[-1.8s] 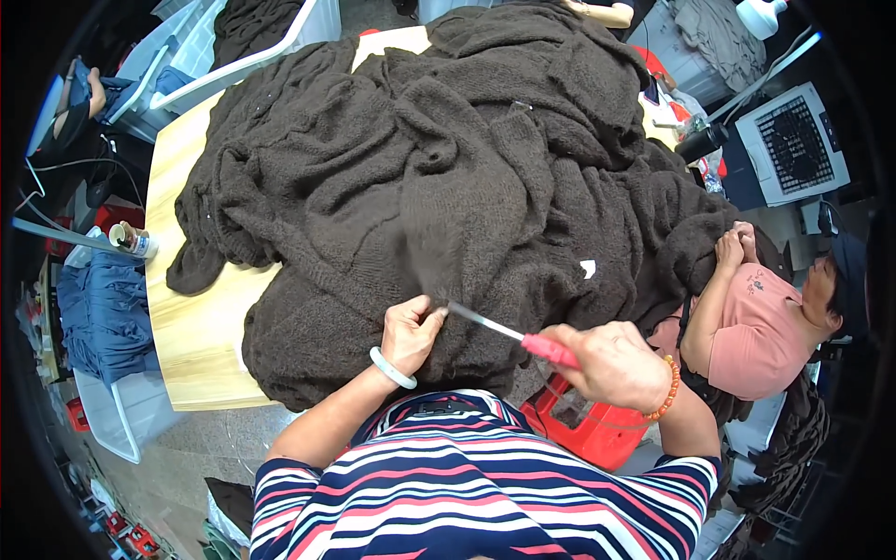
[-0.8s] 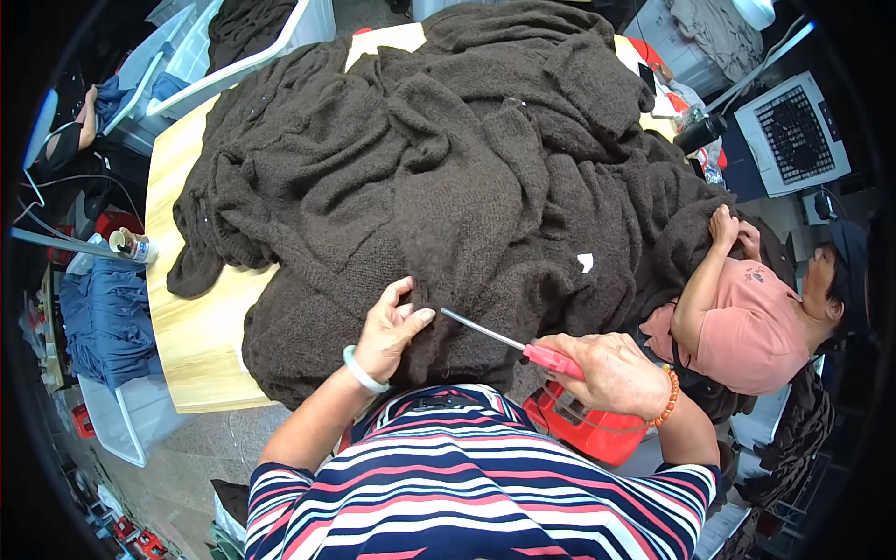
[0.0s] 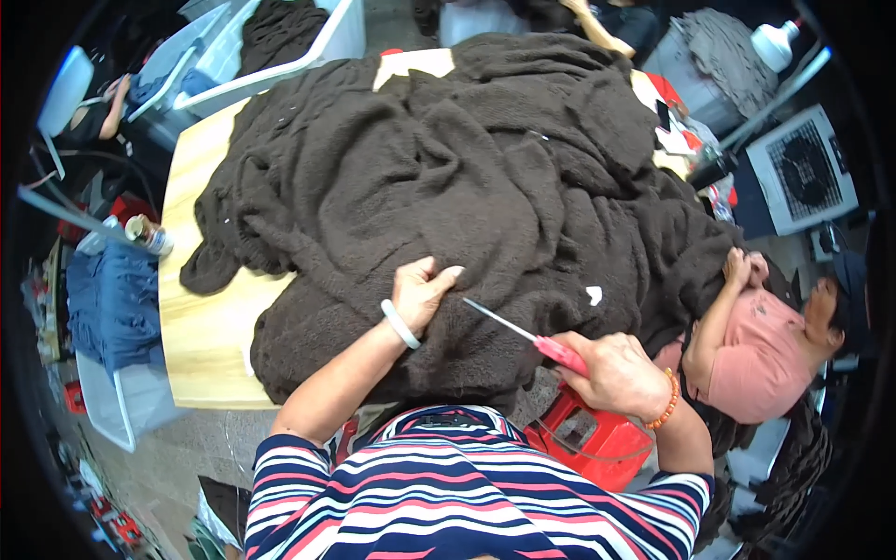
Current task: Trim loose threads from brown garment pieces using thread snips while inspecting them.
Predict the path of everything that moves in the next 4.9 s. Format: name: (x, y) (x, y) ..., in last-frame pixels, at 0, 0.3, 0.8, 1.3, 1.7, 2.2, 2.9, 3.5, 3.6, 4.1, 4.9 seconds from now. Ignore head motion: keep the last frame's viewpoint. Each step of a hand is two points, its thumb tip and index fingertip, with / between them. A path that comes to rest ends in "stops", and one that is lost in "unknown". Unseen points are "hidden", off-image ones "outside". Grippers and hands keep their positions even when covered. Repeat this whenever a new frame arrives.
red-handled thread trimmer: (546, 346) (556, 323) (529, 284) (577, 231) (481, 143) (488, 131) (605, 255) (589, 341) (585, 337) (567, 346) (534, 387)
brown knit cardigan with buttons: (434, 224) (410, 232) (395, 230) (410, 211) (454, 258) (460, 255) (472, 244) (448, 234) (443, 232) (437, 238) (428, 267)
left hand: (460, 269)/(438, 287) (436, 282)/(442, 275) (289, 212)/(282, 222) (420, 333)/(417, 324) (416, 279)/(376, 215) (340, 260)/(334, 230) (518, 304)/(527, 272) (496, 302)/(505, 268) (488, 265)/(488, 231) (478, 280)/(477, 274) (422, 344)/(425, 317)
right hand: (559, 378)/(557, 354) (562, 351)/(555, 320) (539, 313)/(530, 284) (573, 258)/(569, 228) (490, 172)/(496, 155) (504, 162)/(502, 148) (603, 284)/(606, 261) (601, 368)/(602, 345) (597, 360)/(596, 337) (586, 369)/(586, 350) (562, 410)/(543, 381)

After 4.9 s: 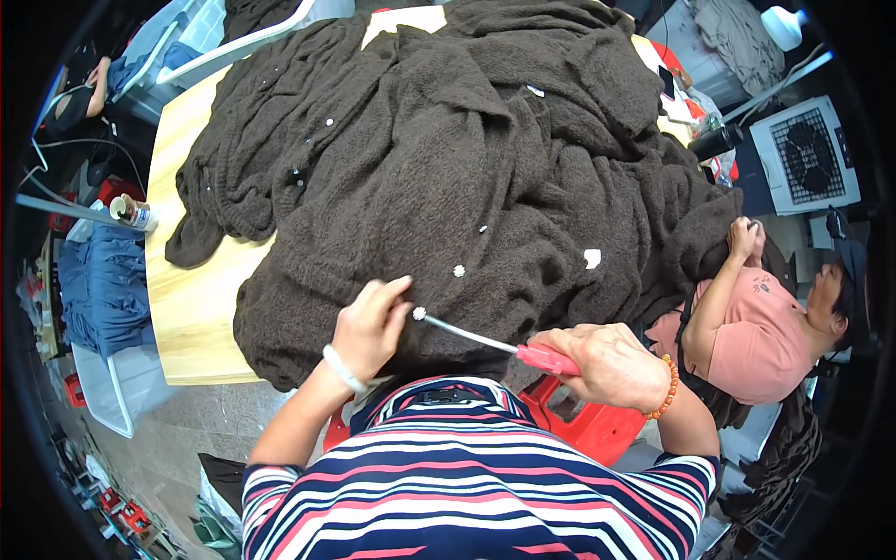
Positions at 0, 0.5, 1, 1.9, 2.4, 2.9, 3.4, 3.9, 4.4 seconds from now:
red-handled thread trimmer: (529, 354) (546, 351) (583, 300) (556, 309) (587, 249) (433, 76) (366, 195) (543, 296) (406, 132)
brown knit cardigan with buttons: (413, 224) (413, 213) (407, 208) (406, 226) (419, 227) (336, 376) (371, 287) (367, 280) (331, 240)
left hand: (408, 308)/(411, 278) (456, 298)/(459, 283) (485, 238)/(490, 221) (422, 337)/(418, 282) (385, 208)/(379, 173) unknown
right hand: (560, 380)/(539, 347) (574, 370)/(571, 345) (593, 331)/(594, 306) (568, 335)/(561, 311) (586, 273)/(576, 244) (482, 128)/(444, 86) (401, 217)/(402, 200) (549, 323)/(533, 302) (418, 151)/(424, 131)

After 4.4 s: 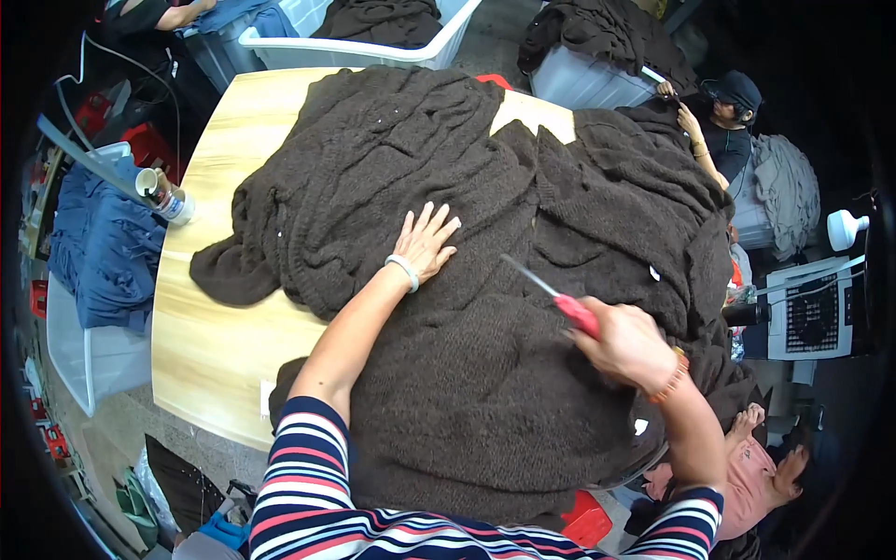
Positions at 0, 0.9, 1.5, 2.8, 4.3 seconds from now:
red-handled thread trimmer: (566, 304) (463, 319) (426, 347) (493, 308) (498, 367)
brown knit cardigan with buttons: (455, 210) (430, 230) (427, 237) (403, 222) (407, 210)
left hand: (448, 251)/(451, 222) (375, 298)/(379, 267) (377, 299)/(384, 273) (322, 204)/(324, 192) (295, 184)/(296, 182)
right hand: (575, 334)/(581, 310) (478, 340)/(490, 325) (448, 355)/(458, 342) (502, 331)/(512, 315) (517, 378)/(519, 364)

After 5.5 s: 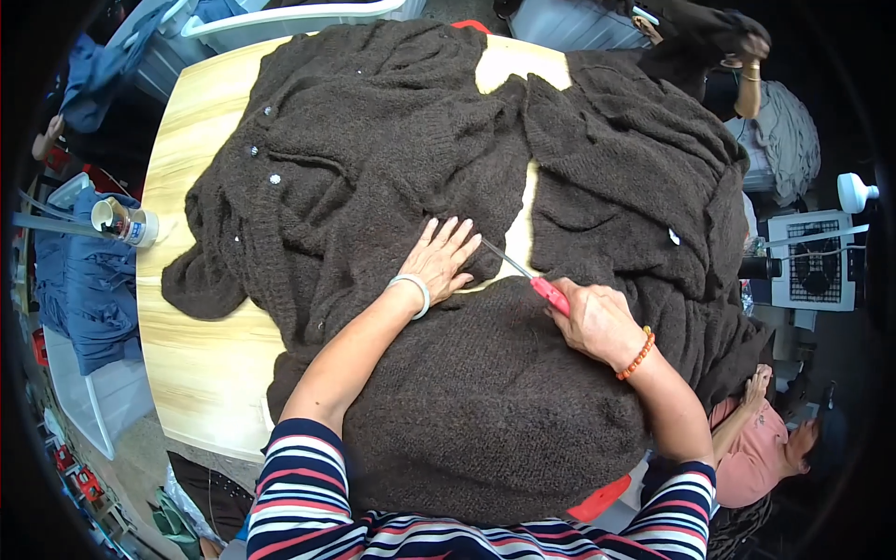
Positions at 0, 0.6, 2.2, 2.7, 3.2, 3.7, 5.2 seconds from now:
red-handled thread trimmer: (540, 286) (427, 317) (502, 257) (486, 272) (483, 306) (437, 319) (492, 325)
left hand: (467, 275)/(475, 236) (467, 278)/(479, 239) (434, 222)/(426, 213) (429, 237)/(428, 217) (413, 327)/(414, 280) (413, 320)/(414, 280) (392, 274)/(387, 252)
right hand: (551, 310)/(559, 294) (454, 336)/(464, 315) (513, 282)/(526, 273) (507, 298)/(513, 281) (507, 326)/(515, 312) (466, 336)/(477, 319) (517, 345)/(521, 328)

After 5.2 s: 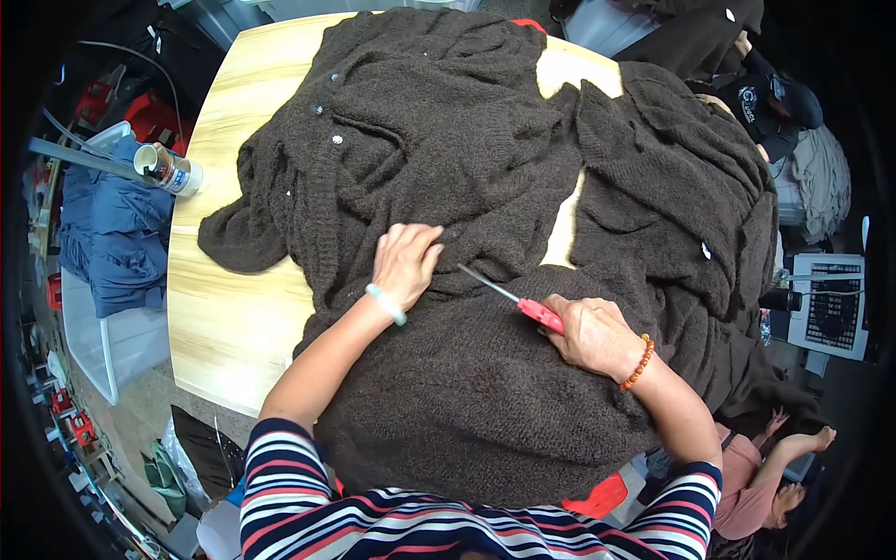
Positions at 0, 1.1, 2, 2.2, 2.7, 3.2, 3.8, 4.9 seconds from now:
red-handled thread trimmer: (529, 308) (508, 293) (527, 296) (518, 296) (508, 292) (511, 279) (566, 262) (555, 312)
left hand: (436, 249)/(434, 227) (440, 237)/(445, 240) (413, 252)/(402, 235) (420, 249)/(410, 237) (427, 255)/(425, 246) (437, 285)/(440, 277) (463, 278)/(460, 246) (423, 292)/(407, 272)
right hand: (551, 330)/(556, 314) (540, 309)/(545, 303) (549, 318)/(553, 301) (543, 315)/(548, 300) (538, 308)/(540, 302) (538, 299)/(544, 289) (580, 281)/(584, 275) (576, 335)/(576, 316)

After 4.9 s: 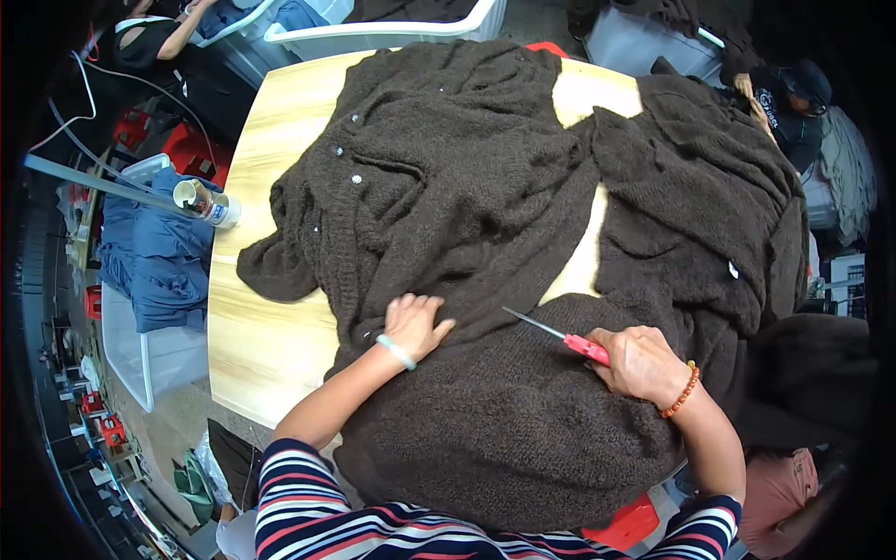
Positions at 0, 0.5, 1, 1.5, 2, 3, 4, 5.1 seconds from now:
red-handled thread trimmer: (575, 343) (574, 328) (574, 329) (615, 460) (631, 548) (789, 365) (761, 224) hidden
brown knit cardigan with buttons: (455, 224) (450, 193) (457, 170) (313, 75) (508, 338) (509, 377) stops
pile of brown knit garments: (693, 189) (693, 189) (693, 189) (693, 189) (693, 189) (693, 189) (682, 201) (561, 162)
left hand: (451, 322)/(437, 303) (356, 223)/(355, 202) (467, 126)/(483, 95) unknown
right hand: (595, 365)/(597, 347) (595, 350)/(595, 332) (595, 353)/(592, 327) (688, 317)/(711, 269) (629, 542)/(619, 527) (776, 379)/(777, 381) (758, 231)/(751, 235) (726, 171)/(696, 172)

